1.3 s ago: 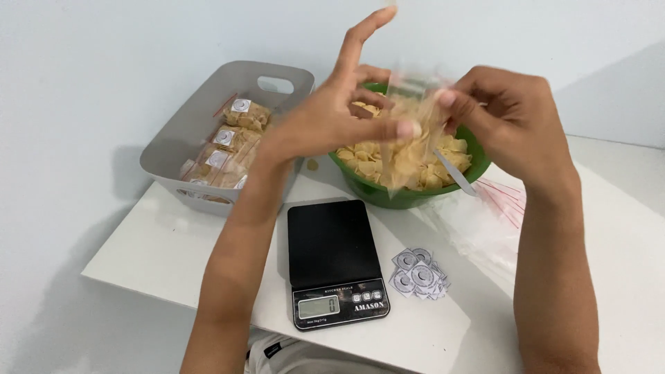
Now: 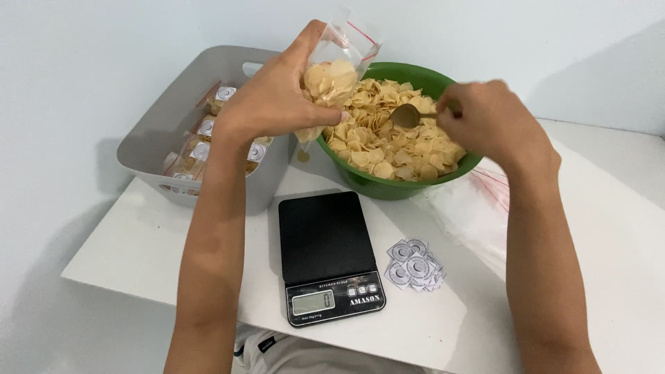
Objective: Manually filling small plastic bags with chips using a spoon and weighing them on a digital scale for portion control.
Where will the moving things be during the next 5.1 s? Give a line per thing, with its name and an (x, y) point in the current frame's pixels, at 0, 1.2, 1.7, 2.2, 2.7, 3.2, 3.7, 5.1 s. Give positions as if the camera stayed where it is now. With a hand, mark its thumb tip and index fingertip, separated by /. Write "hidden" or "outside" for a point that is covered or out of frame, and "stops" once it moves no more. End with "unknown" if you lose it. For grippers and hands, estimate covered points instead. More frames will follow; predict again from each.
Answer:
clear zip bag of chips: (331, 83) (341, 94) (345, 96) (345, 94) (345, 94) (372, 98) (378, 93) (361, 56)
metal spoon: (428, 115) (455, 86) (447, 96) (438, 102) (437, 91) (455, 67) (464, 54) (431, 141)
left hand: (336, 115)/(316, 19) (341, 129)/(346, 62) (343, 132)/(349, 63) (341, 129)/(345, 66) (341, 128)/(345, 68) (369, 134)/(357, 77) (378, 126)/(355, 74) (376, 89)/(334, 27)
right hand: (452, 114)/(439, 118) (461, 70)/(450, 90) (459, 92)/(442, 95) (447, 98)/(437, 100) (457, 86)/(444, 88) (484, 56)/(464, 64) (501, 38)/(470, 53) (455, 187)/(447, 183)

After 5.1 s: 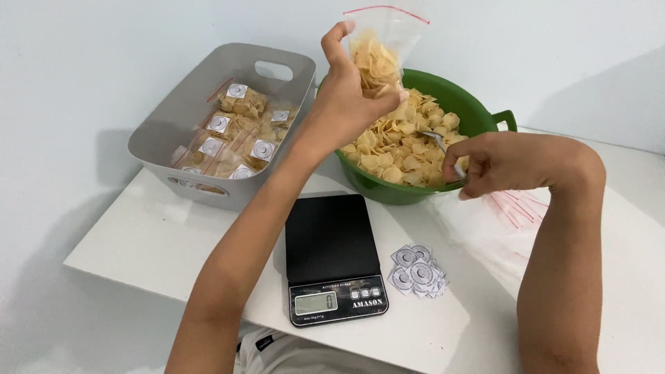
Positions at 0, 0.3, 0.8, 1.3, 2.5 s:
clear zip bag of chips: (379, 60) (397, 72) (415, 95) (365, 110) (325, 238)
metal spoon: (445, 149) (442, 167) stops
left hand: (393, 94)/(354, 31) (408, 115)/(371, 36) (419, 112)/(404, 89) (378, 115)/(347, 115) (316, 213)/(275, 245)
right hand: (465, 195)/(456, 191) (449, 72)/(447, 64) (460, 55)/(461, 69) (384, 135)/(394, 82) (332, 232)/(351, 195)

